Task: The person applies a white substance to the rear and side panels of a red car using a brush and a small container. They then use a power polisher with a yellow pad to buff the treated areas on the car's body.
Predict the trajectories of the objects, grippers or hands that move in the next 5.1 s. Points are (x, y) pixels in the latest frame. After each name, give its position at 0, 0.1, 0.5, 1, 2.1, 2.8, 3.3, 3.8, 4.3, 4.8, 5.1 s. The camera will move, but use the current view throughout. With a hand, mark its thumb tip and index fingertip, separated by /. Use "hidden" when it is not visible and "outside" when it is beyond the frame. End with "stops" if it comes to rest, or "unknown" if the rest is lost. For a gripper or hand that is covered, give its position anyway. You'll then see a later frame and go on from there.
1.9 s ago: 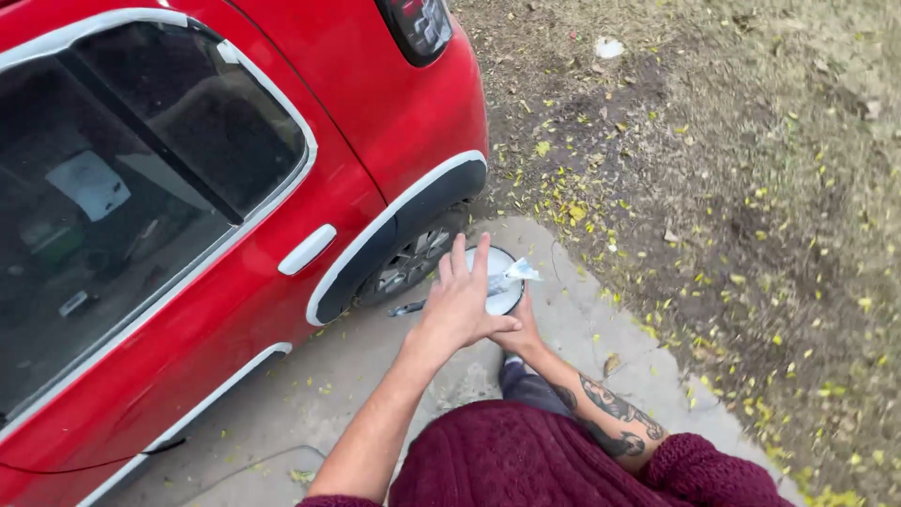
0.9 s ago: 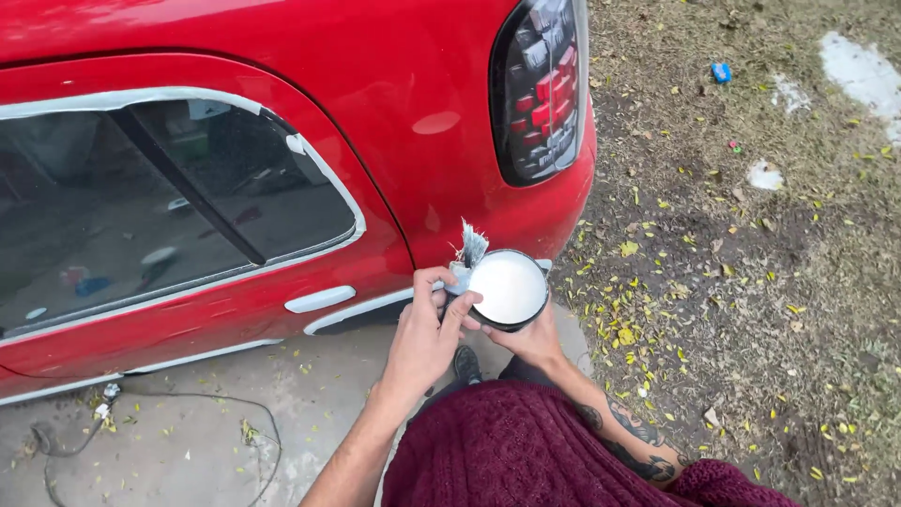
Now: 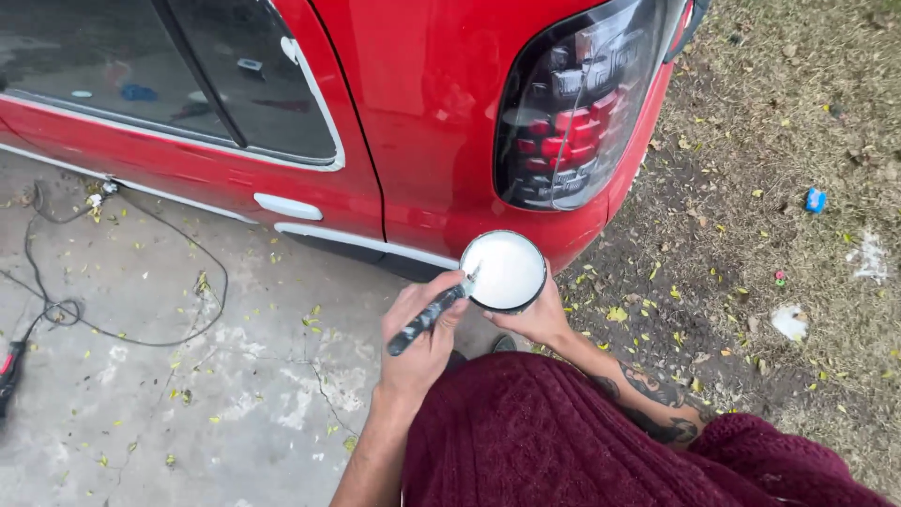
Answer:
black can of white polishing compound: (504, 273) (501, 277) (501, 267) (496, 272) (468, 284) (548, 253) (557, 242) (527, 234) (510, 237) stops
black-handled paintbrush: (438, 307) (434, 330) (403, 316) (388, 292) (310, 222) (405, 235) (430, 199) (451, 234) (316, 141) (280, 97) outside
left hand: (466, 306)/(459, 276) (459, 304)/(447, 276) (438, 306)/(428, 290) (413, 290)/(389, 277) (320, 214)/(309, 216) (421, 231)/(406, 225) (446, 192)/(422, 185) (492, 220)/(472, 216) (342, 123)/(317, 128) (309, 76)/(281, 80) outside
right hand: (488, 317)/(522, 252) (487, 318)/(519, 251) (485, 306)/(529, 240) (476, 306)/(527, 239) (449, 319)/(496, 258) (504, 283)/(538, 242) (522, 277)/(558, 228) (508, 273)/(551, 204) (491, 279)/(534, 209) (493, 275)/(543, 212) (492, 277)/(545, 214)

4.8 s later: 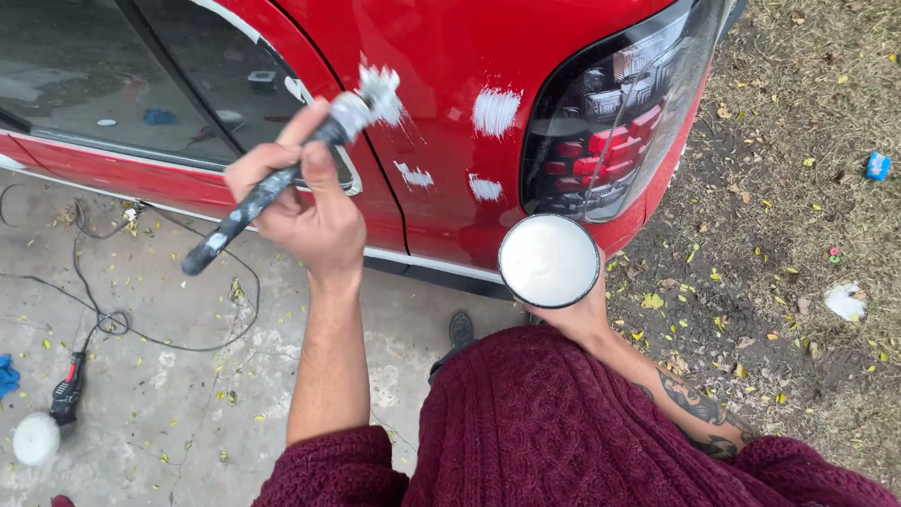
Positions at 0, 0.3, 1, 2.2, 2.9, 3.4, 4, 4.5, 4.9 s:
black can of white polishing compound: (549, 262) (545, 261) (556, 263) (602, 272) (572, 263) (429, 251) (365, 219) (270, 182) (91, 88)
black-handled paintbrush: (290, 172) (282, 61) (476, 108) (634, 324) (338, 180) outside outside outside outside
left hand: (318, 147)/(290, 150) (307, 35)/(285, 38) (530, 69)/(500, 64) (647, 316)/(646, 308) (378, 158)/(318, 159) outside outside unknown
right hand: (522, 300)/(575, 233) (520, 301)/(577, 234) (534, 295)/(590, 231) (592, 314)/(623, 226) (559, 303)/(586, 217) (413, 289)/(454, 221) (335, 265)/(370, 200) (237, 229)/(267, 167) (57, 135)/(106, 62)

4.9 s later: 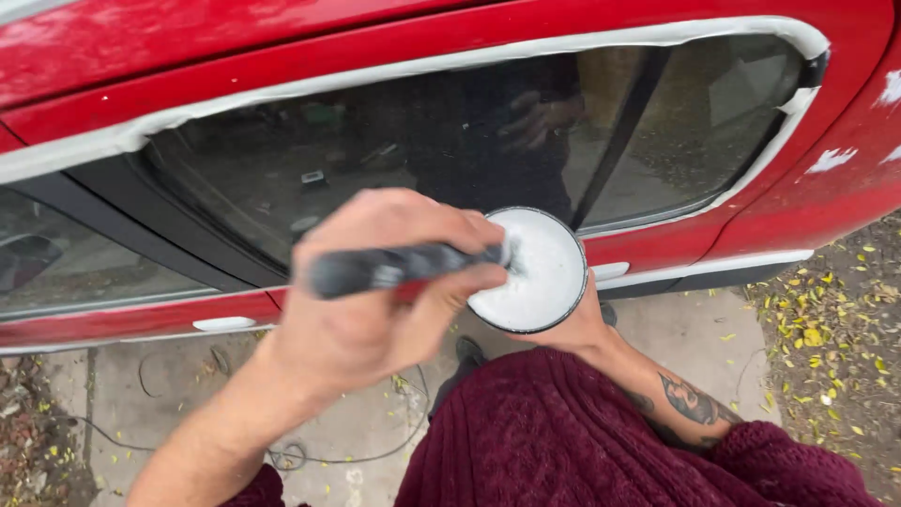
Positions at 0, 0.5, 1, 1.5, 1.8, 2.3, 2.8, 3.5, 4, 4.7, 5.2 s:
black can of white polishing compound: (527, 270) (483, 268) (465, 291) (440, 308) (410, 306) (343, 309) (359, 342) (333, 347) (277, 344) (268, 348) (278, 349)
black-handled paintbrush: (425, 262) outside outside outside outside (205, 338) outside outside outside (37, 405) outside
left hand: (490, 270)/(469, 236) outside outside outside (51, 94)/outside (218, 347)/(194, 323) outside outside outside (78, 391)/(23, 377) outside
right hand: (507, 330)/(530, 239) (458, 324)/(492, 239) (451, 355)/(471, 258) (406, 376)/(423, 288) (371, 375)/(405, 287) (312, 364)/(366, 259) (341, 404)/(377, 296) (317, 408)/(351, 306) (238, 409)/(285, 316) (244, 403)/(263, 304) (266, 417)/(281, 318)

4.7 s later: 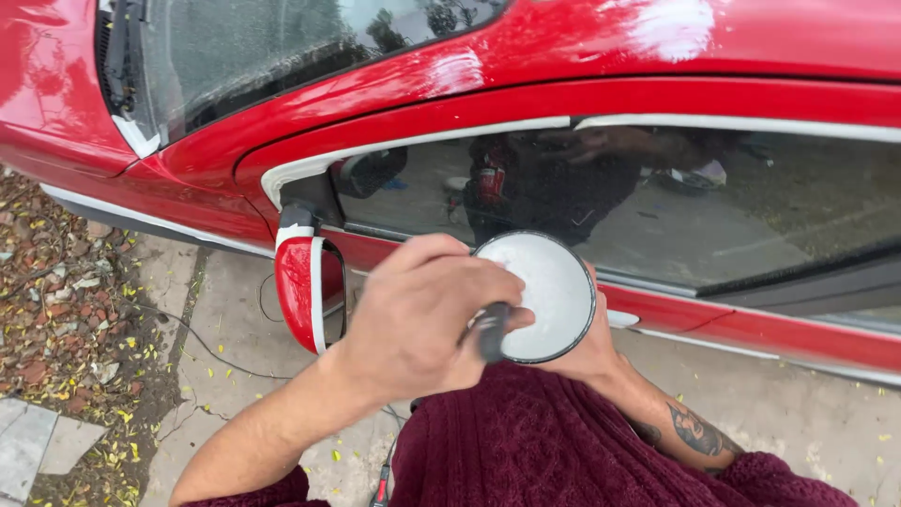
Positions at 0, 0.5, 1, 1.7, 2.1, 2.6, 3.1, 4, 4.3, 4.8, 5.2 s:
black can of white polishing compound: (536, 296) (537, 297) (557, 317) (512, 350) (506, 342) (440, 380) (386, 401) (428, 469) (522, 501) (535, 480) (515, 446)
black-handled paintbrush: (493, 324) (235, 134) (220, 147) (360, 103) (125, 152) (205, 239) (241, 255) (208, 346) (323, 313) (331, 363) (301, 356)
left hand: (514, 317)/(503, 294) (287, 120)/(259, 127) (246, 133)/(229, 135) (390, 115)/(376, 92) (176, 145)/(154, 146) (220, 238)/(205, 234) (243, 291)/(242, 286) (231, 366)/(221, 341) (344, 318)/(334, 309) (346, 364)/(328, 356) (300, 351)/(298, 351)
right hand: (503, 344)/(535, 250) (518, 362)/(540, 267) (498, 367)/(544, 297) (458, 397)/(515, 323) (446, 395)/(497, 322) (383, 423)/(431, 355) (326, 422)/(381, 382) (372, 478)/(431, 440) (458, 497)/(506, 473) (474, 487)/(521, 456) (465, 478)/(492, 445)

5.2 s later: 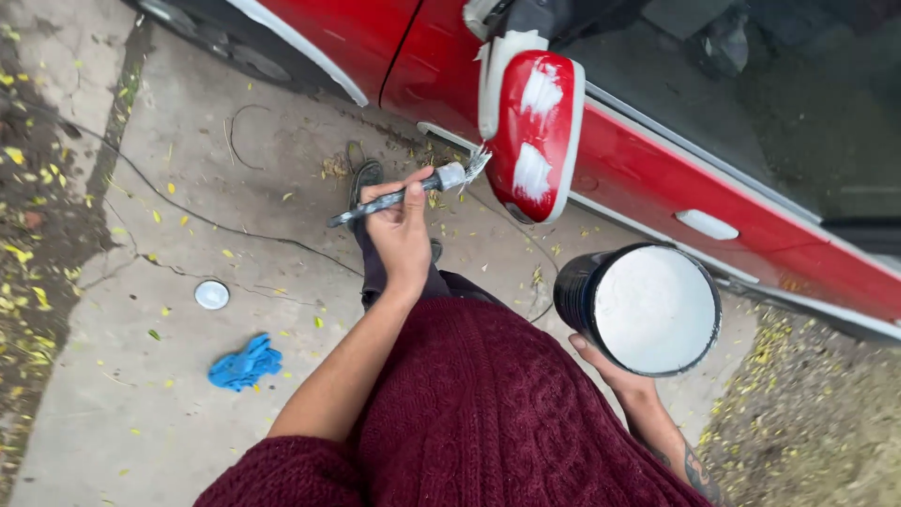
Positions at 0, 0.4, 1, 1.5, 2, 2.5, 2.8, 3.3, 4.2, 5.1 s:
black can of white polishing compound: (639, 307) (632, 322) (720, 359) (724, 321) (560, 251) (629, 243) (710, 264) (716, 266) (755, 195) (797, 240)
black-handled paintbrush: (410, 193) (350, 205) (409, 170) (431, 212) (567, 422) (416, 40) outside outside outside outside
left hand: (415, 185)/(401, 186) (352, 198)/(352, 200) (413, 163)/(412, 165) (427, 210)/(418, 211) (574, 435)/(568, 428) (447, 21)/(399, 20) outside outside outside outside
right hand: (576, 339)/(596, 309) (560, 338)/(574, 303) (579, 347)/(589, 314) (572, 336)/(575, 300) (527, 301)/(523, 245) (570, 295)/(587, 247) (641, 288)/(678, 251) (652, 286)/(698, 248) (691, 239)/(733, 180) (735, 231)/(743, 199)

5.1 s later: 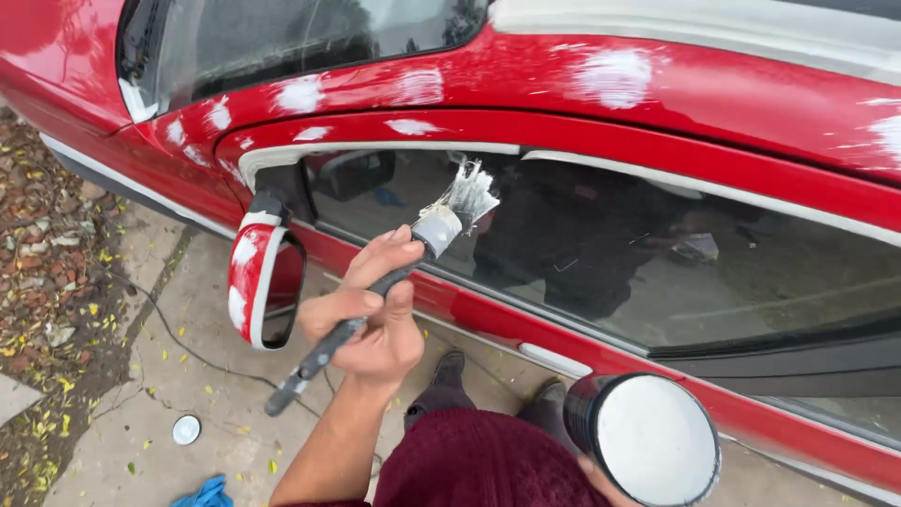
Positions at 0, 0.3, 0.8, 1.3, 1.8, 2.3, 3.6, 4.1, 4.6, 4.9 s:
black can of white polishing compound: (643, 435) (674, 395) (707, 394) (695, 440) (704, 444) (784, 437) outside outside outside outside
black-handled paintbrush: (383, 286) (467, 216) (666, 267) (733, 334) (785, 353) (758, 300) outside outside outside outside
left hand: (399, 270)/(354, 281) (493, 193)/(461, 208) (691, 232)/(670, 247) (751, 313)/(729, 323) (825, 329)/(793, 343) (766, 311)/(707, 298) outside outside outside outside
right hand: (572, 418)/(594, 383) (625, 429)/(637, 386) (663, 439)/(672, 390) (633, 462)/(660, 412) (645, 469)/(669, 415) (724, 476)/(745, 416) outside outside outside outside

